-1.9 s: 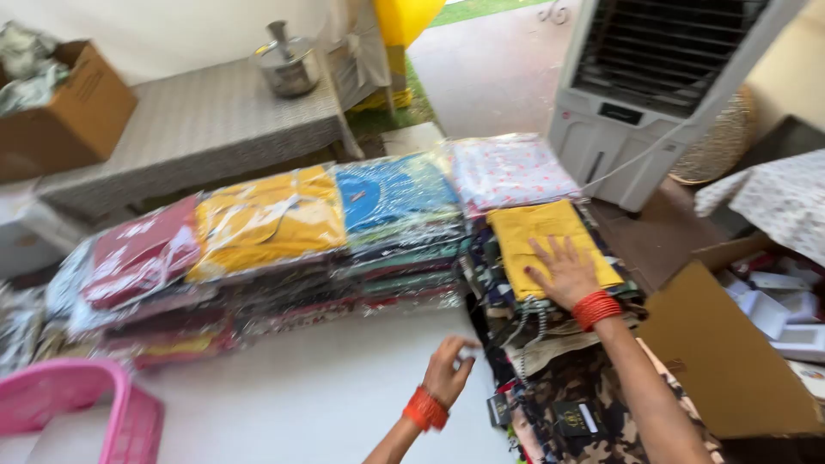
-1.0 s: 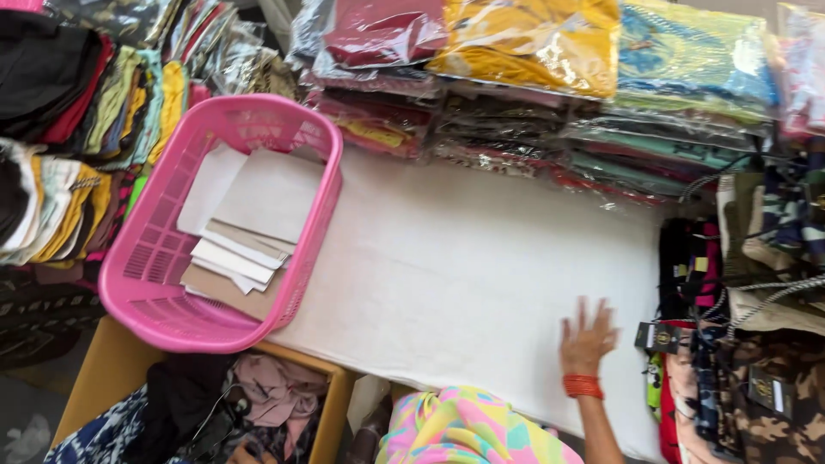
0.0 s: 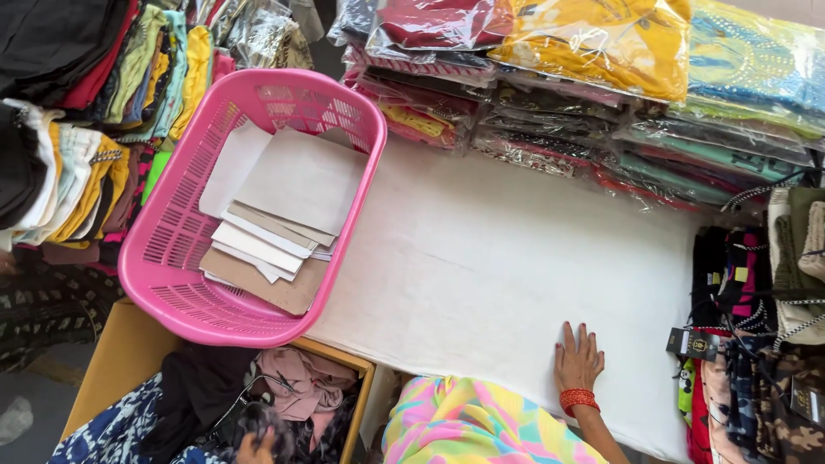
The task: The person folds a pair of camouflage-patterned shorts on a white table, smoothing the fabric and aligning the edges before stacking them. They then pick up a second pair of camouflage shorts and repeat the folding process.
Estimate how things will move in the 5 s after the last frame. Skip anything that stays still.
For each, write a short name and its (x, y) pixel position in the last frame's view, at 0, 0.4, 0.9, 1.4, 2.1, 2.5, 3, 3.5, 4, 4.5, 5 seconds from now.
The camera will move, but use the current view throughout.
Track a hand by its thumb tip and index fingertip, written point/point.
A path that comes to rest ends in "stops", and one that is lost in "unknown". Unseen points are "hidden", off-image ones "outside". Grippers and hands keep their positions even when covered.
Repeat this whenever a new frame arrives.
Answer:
grey-black camouflage pants: (267, 430) (394, 363) (532, 292) (517, 288) (595, 331) (646, 416) (595, 300) (574, 301) (559, 336) (570, 291) (672, 362)
left hand: (280, 414)/(275, 414) (386, 357)/(390, 343) (532, 309)/(537, 286) (453, 346)/(453, 327) (530, 310)/(524, 268) (586, 349)/(603, 309) (519, 245)/(514, 250) (488, 271)/(500, 262) (476, 292)/(491, 287) (538, 265)/(547, 251) (572, 343)/(592, 340)
right hand: (559, 344)/(567, 322) (557, 341)/(567, 320) (572, 339)/(570, 329) (535, 347)/(529, 323) (700, 340)/(679, 327) (819, 392)/(788, 370) (743, 317)/(731, 310) (712, 360)/(707, 331) (717, 364)/(704, 357) (636, 282)/(636, 269) (781, 370)/(770, 369)

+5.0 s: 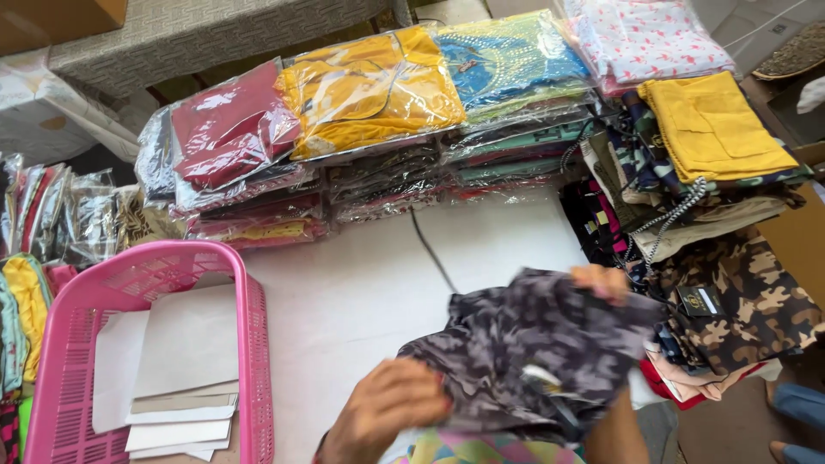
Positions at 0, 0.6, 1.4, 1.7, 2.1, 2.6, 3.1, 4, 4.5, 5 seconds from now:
grey-black camouflage pants: (531, 354) (569, 384) (502, 349) (495, 381) (487, 371) (539, 302) (602, 253) (571, 213) (567, 208) (535, 243)
left hand: (427, 405)/(440, 393) (454, 455)/(469, 447) (459, 383)/(479, 375) (498, 356)/(525, 342) (484, 341)/(518, 302) (527, 288)/(535, 272) (670, 62)/(685, 10) outside outside outside
right hand: (620, 302)/(614, 305) (579, 261)/(566, 269) (533, 315)/(522, 299) (482, 318)/(471, 331) (484, 306)/(462, 297) (560, 258)/(550, 249) (530, 351)/(546, 316) (541, 281)/(562, 284) (518, 298)/(542, 294) (474, 332)/(497, 319)

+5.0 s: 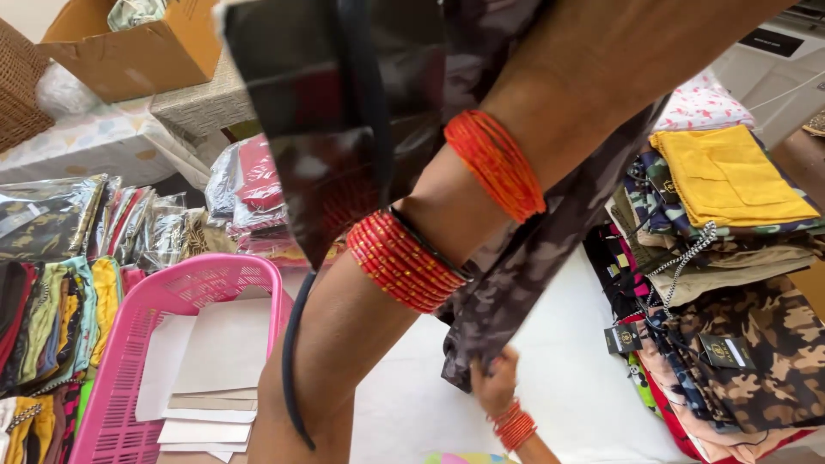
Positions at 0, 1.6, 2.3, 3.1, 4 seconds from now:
grey-black camouflage pants: (528, 251) (357, 204) (361, 331) (446, 277) (478, 338)
right hand: (482, 350)/(505, 339) (574, 358)/(583, 354) (605, 407)/(601, 394) (644, 284)/(632, 276) (716, 339)/(700, 325)

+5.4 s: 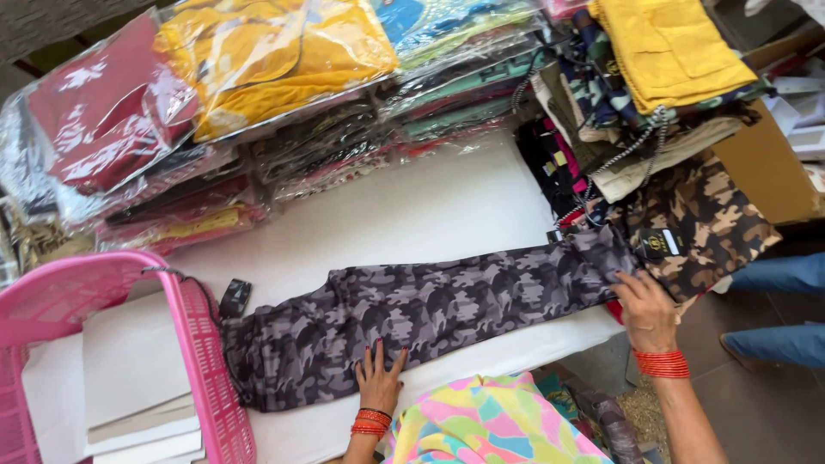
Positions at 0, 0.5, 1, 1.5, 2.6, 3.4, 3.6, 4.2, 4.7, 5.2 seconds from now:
grey-black camouflage pants: (432, 309) (408, 318) (413, 321) (413, 324) (441, 312) (442, 312) (441, 312) (441, 312) (443, 314) (450, 310)
left hand: (400, 381)/(406, 344) (483, 304)/(489, 305) (481, 300)/(490, 307) (428, 293)/(431, 280) (350, 276)/(352, 270) (346, 291)/(345, 275) (330, 291)/(333, 279) (346, 286)/(349, 281) (360, 302)/(359, 292) (436, 310)/(423, 276)
right hand: (625, 298)/(617, 285) (550, 332)/(534, 320) (518, 317)/(520, 291) (558, 303)/(557, 293) (684, 293)/(682, 281) (679, 288)/(680, 279) (683, 290)/(684, 280) (679, 285)/(681, 279) (681, 281)/(680, 274) (673, 277)/(672, 267)

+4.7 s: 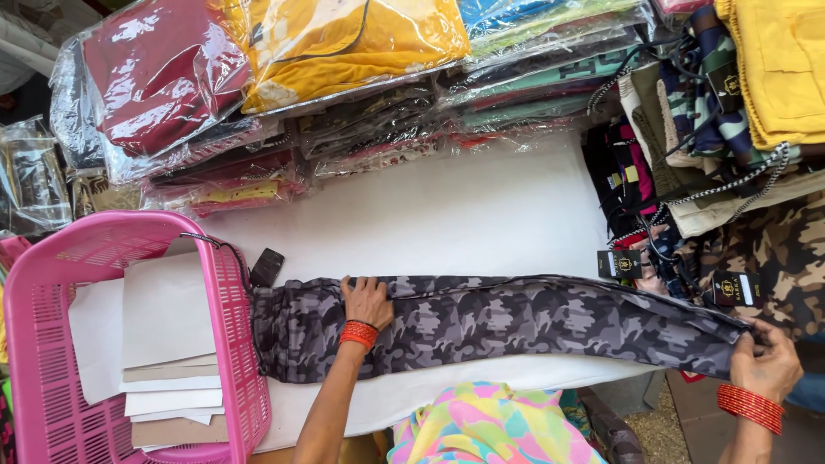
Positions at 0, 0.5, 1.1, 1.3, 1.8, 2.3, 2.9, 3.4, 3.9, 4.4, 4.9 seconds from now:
grey-black camouflage pants: (470, 322) (478, 320) (453, 319) (453, 321) (445, 320) (431, 320) (428, 321) (426, 322) (435, 342) (398, 335) (376, 323)
left hand: (386, 294)/(387, 284) (463, 315)/(455, 277) (501, 314)/(501, 296) (520, 318)/(522, 307) (518, 296)/(517, 277) (508, 289)/(509, 283) (530, 307)/(516, 289) (553, 317)/(525, 289) (594, 320)/(586, 306) (495, 320)/(491, 310) (398, 307)/(389, 314)
right hand: (749, 338)/(750, 330) (742, 336)/(744, 324) (696, 322)/(704, 312) (704, 315)/(710, 303) (645, 308)/(654, 296) (563, 312)/(567, 300) (605, 327)/(624, 313) (592, 317)/(612, 306) (549, 376)/(547, 365) (456, 353)/(459, 330) (466, 343)/(479, 326)

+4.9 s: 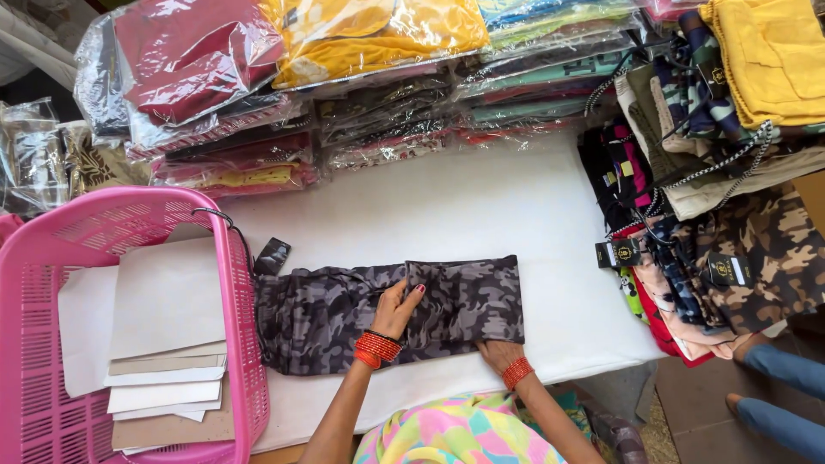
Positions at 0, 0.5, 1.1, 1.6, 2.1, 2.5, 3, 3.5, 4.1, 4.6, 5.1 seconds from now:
grey-black camouflage pants: (389, 313) (395, 309) (395, 311) (459, 309) (454, 309) (444, 308) (439, 308) stops
left hand: (421, 287)/(410, 297) (393, 301)/(386, 298) (397, 306)/(397, 299) (465, 301)/(470, 286) (451, 296)/(449, 286) (408, 305)/(411, 291) (372, 307)/(371, 297) (354, 306)/(352, 292) (420, 305)/(406, 275) (372, 300)/(356, 275) (438, 323)/(422, 293)
right hand: (474, 339)/(485, 323) (492, 335)/(504, 335) (502, 339)/(510, 343) (563, 326)/(569, 314) (537, 337)/(546, 327) (518, 348)/(534, 336) (514, 358)/(527, 340) (513, 331)/(522, 307) (492, 292)/(511, 259) (531, 271)/(553, 251) (518, 298)/(543, 279)

